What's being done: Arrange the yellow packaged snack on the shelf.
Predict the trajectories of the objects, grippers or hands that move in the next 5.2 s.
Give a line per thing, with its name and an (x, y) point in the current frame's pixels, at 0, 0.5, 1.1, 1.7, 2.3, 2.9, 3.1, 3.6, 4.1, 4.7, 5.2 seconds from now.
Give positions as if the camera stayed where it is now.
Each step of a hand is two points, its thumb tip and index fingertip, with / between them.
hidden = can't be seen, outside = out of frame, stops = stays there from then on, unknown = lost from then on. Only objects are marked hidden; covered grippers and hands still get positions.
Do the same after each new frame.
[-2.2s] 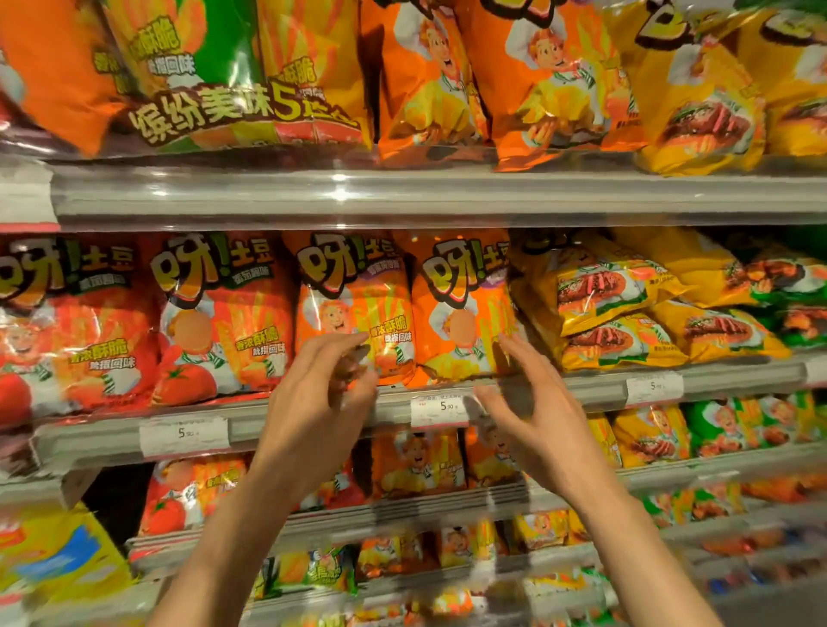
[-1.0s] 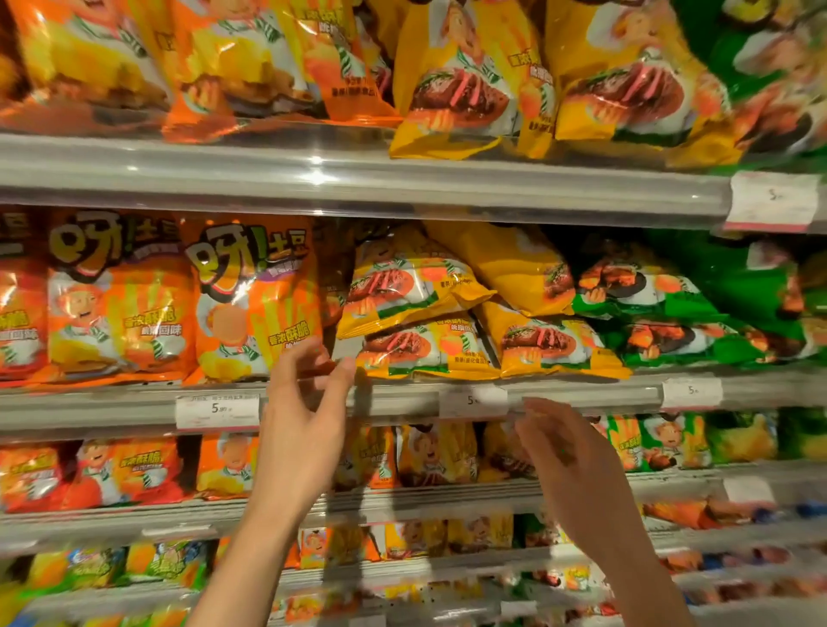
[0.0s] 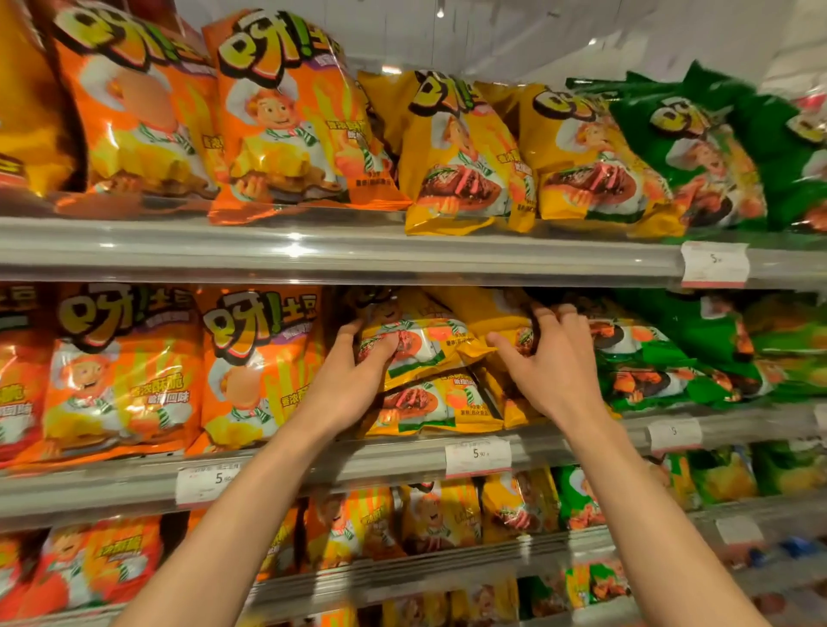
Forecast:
yellow snack bag: (411, 336) (406, 337) (398, 338) (403, 341) (402, 349) (389, 384) (335, 393) (277, 391) (264, 387) (263, 389) (308, 392)
yellow snack bag: (433, 405) (433, 405) (433, 405) (433, 405) (433, 405) (433, 405) (433, 405) (400, 373) (390, 355) (389, 342) (396, 338)
yellow snack bag: (494, 318) (484, 320) (486, 330) (518, 323) (527, 326) stops
left hand: (397, 329)/(365, 316) (389, 331)/(357, 313) (383, 326)/(352, 310) (383, 329)/(354, 308) (372, 346)/(352, 309) (349, 385)/(322, 323) (302, 361)/(267, 313) (251, 365)/(203, 318) (228, 354)/(184, 312) (237, 356)/(194, 319) (284, 365)/(243, 326)
right hand: (495, 334)/(540, 310) (484, 326)/(520, 300) (479, 340)/(523, 305) (495, 322)/(549, 313) (497, 349)/(512, 332) (422, 361)/(453, 340) (365, 376)/(400, 345) (370, 359)/(429, 334) (374, 345)/(415, 319) (370, 360)/(431, 334) (395, 328)/(418, 318)

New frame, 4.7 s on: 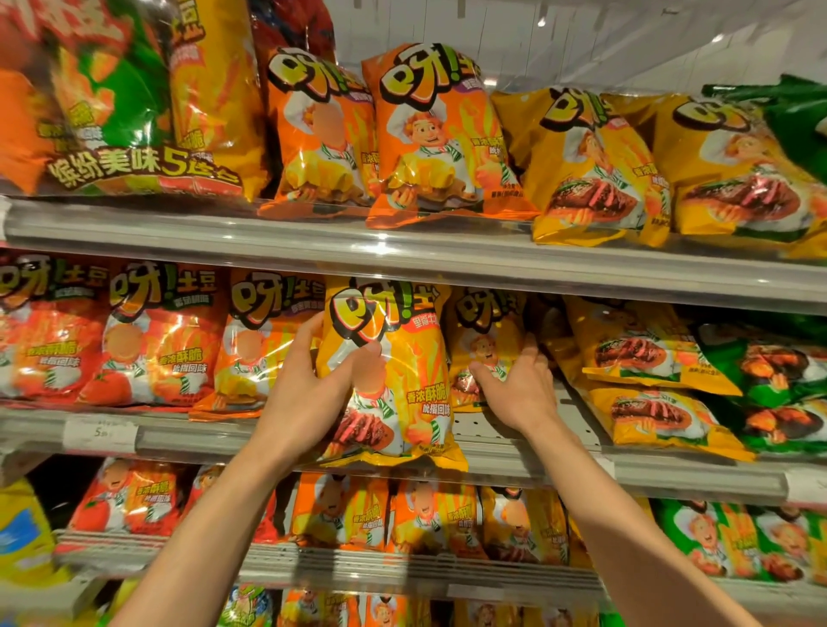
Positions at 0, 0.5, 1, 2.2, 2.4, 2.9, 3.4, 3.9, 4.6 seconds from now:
yellow snack bag: (385, 375) (423, 383) (484, 363) (489, 362) (499, 357) stops
yellow snack bag: (487, 346) (504, 344) hidden hidden hidden hidden hidden hidden hidden
yellow snack bag: (640, 346) (640, 346) (640, 346) (640, 346) (640, 346) (640, 346) (651, 348) (665, 372) (591, 378)
left hand: (376, 343)/(338, 307) (412, 355)/(375, 317) (453, 342)/(417, 303) (393, 378)/(377, 341) (440, 410)/(423, 368) (608, 413)/(576, 378) (671, 345)/(593, 319) (680, 373)/(628, 327) (604, 356)/(535, 309)
right hand: (471, 361)/(532, 343) (506, 333)/(524, 326) (518, 325)/(537, 323) (504, 404)/(526, 364) (566, 445)/(572, 419) (768, 448)/(764, 428) (750, 401)/(741, 367) (750, 375)/(733, 363) (635, 349)/(643, 325)

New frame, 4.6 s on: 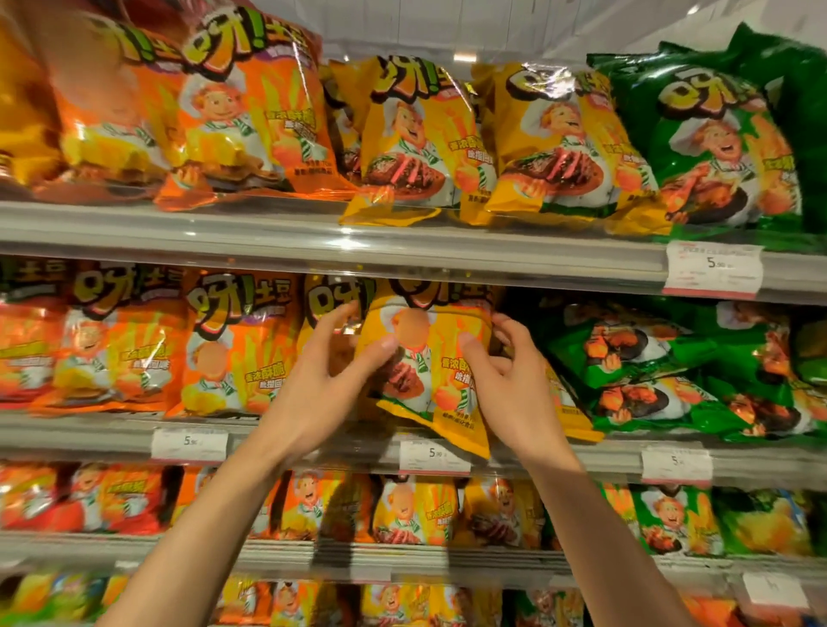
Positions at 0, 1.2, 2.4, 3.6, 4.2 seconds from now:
yellow snack bag: (331, 317) hidden hidden (357, 350) (363, 351)
yellow snack bag: (429, 362) (359, 361) (375, 365) (468, 357) (462, 356)
yellow snack bag: (566, 401) (474, 353) (467, 341) hidden hidden
left hand: (396, 340)/(364, 293) (341, 332)/(324, 309) (362, 342)/(332, 313) (381, 368)/(333, 312) (385, 369)/(343, 315)
right hand: (463, 332)/(492, 307) (470, 345)/(509, 318) (477, 317)/(481, 320) (434, 369)/(514, 318) (436, 374)/(496, 319)

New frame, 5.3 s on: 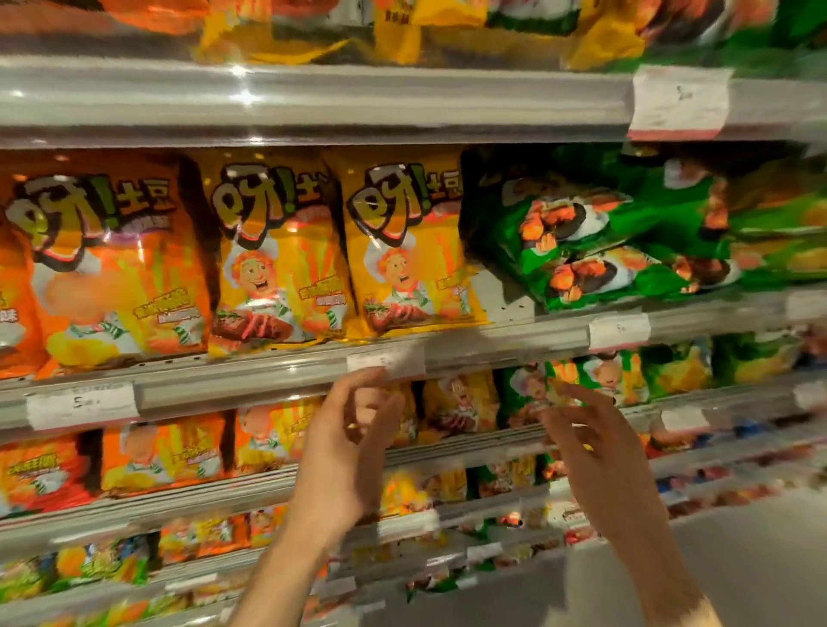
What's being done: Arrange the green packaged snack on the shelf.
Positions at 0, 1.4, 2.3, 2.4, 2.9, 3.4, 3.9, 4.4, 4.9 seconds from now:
green snack bag: (562, 220) (565, 215) (577, 212) (576, 211) (579, 212) (590, 228) (544, 274) (460, 266) (462, 261)
green snack bag: (597, 275) (597, 275) (597, 275) (597, 275) (597, 275) (597, 275) (597, 275) (560, 249) (553, 236)
green snack bag: (678, 200) (671, 198) (683, 200) (692, 197) (706, 198) (712, 195) stops
left hand: (393, 399)/(390, 378) (561, 196)/(501, 180) (570, 195)/(522, 175) (570, 193)/(517, 174) (573, 196)/(520, 179) (599, 235)/(545, 182) (535, 225)/(475, 202) (443, 233)/(382, 198) (444, 225)/(380, 194)
right hand: (548, 413)/(553, 387) (675, 205)/(693, 160) (681, 200)/(732, 175) (696, 192)/(745, 178) (718, 192)/(746, 177) (663, 186)/(649, 183) (606, 257)/(599, 234) (543, 237)/(583, 208) (543, 237)/(576, 203)

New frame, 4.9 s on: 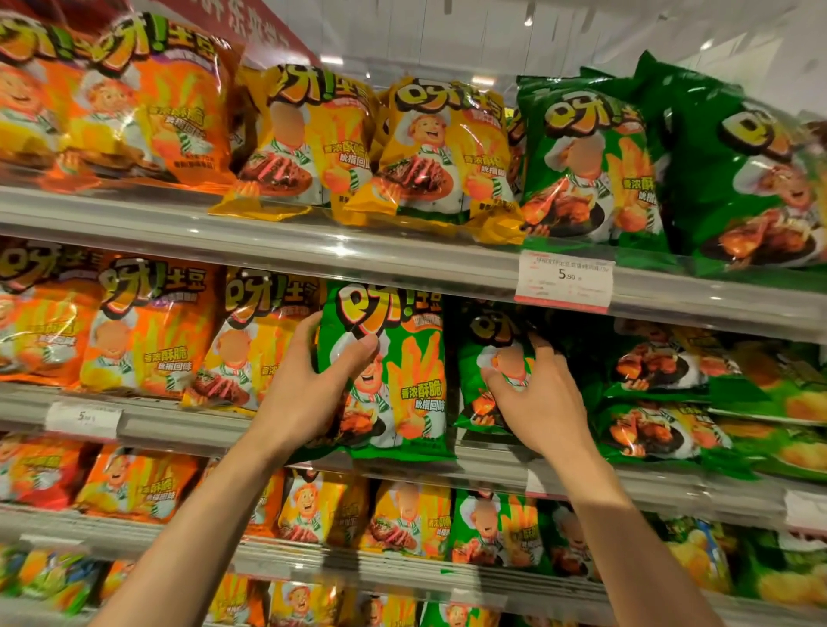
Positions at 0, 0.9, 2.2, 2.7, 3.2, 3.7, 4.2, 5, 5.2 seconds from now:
green snack bag: (388, 372) (386, 371) (496, 374) (498, 373) stops
green snack bag: (498, 368) (492, 345) hidden hidden hidden hidden hidden hidden hidden
green snack bag: (665, 359) (665, 359) (665, 359) (665, 359) (665, 359) (665, 359) (667, 362) (664, 401) (634, 409)
left hand: (366, 340)/(334, 307) (367, 343)/(337, 309) (485, 351)/(441, 316) (467, 394)/(451, 349) (469, 420)/(470, 403) (640, 390)/(607, 358) (655, 376)/(609, 335) (646, 414)/(621, 376) (641, 381)/(575, 340)
right hand: (485, 367)/(531, 343) (470, 357)/(531, 350) (518, 356)/(531, 354) (530, 411)/(545, 384) (627, 455)/(619, 433) (760, 414)/(757, 399) (768, 377)/(788, 364) (709, 374)/(741, 352) (680, 399)/(714, 368)

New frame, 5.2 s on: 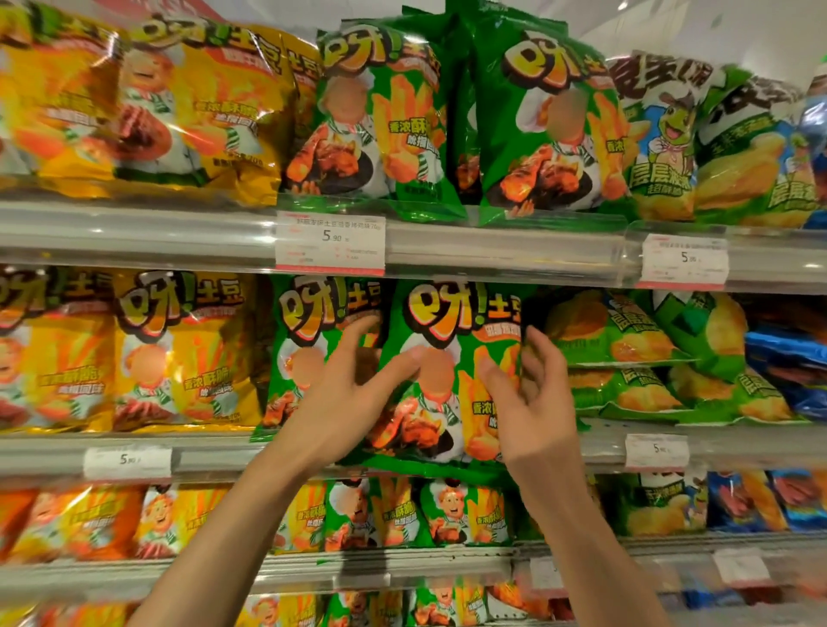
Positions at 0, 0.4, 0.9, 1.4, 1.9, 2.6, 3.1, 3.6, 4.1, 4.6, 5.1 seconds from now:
green snack bag: (317, 349) (317, 349) (317, 349) (317, 349) (317, 349) (317, 349) (331, 351) (334, 350) (339, 352) (337, 353) (316, 349)
green snack bag: (446, 375) (365, 383) (335, 378) (333, 379) (330, 381) (431, 375) (445, 357) (447, 354) (454, 355) (448, 355) (448, 350)
green snack bag: (499, 389) (499, 389) (483, 354) (463, 340) (460, 332) hidden hidden hidden hidden hidden hidden
left hand: (418, 347)/(388, 309) (343, 345)/(314, 315) (304, 341)/(279, 312) (301, 342)/(279, 314) (300, 345)/(276, 316) (420, 335)/(379, 312) (345, 340)/(311, 308) (365, 364)/(305, 308) (369, 371)/(315, 314) (351, 367)/(314, 311) (288, 401)/(281, 370)
right hand: (487, 360)/(526, 323) (393, 363)/(427, 322) (433, 353)/(491, 320) (432, 324)/(468, 288) (428, 337)/(495, 310) (460, 302)/(475, 303) (468, 309)/(510, 285) (415, 357)/(488, 294) (414, 378)/(492, 318) (428, 376)/(486, 317) (442, 423)/(470, 388)

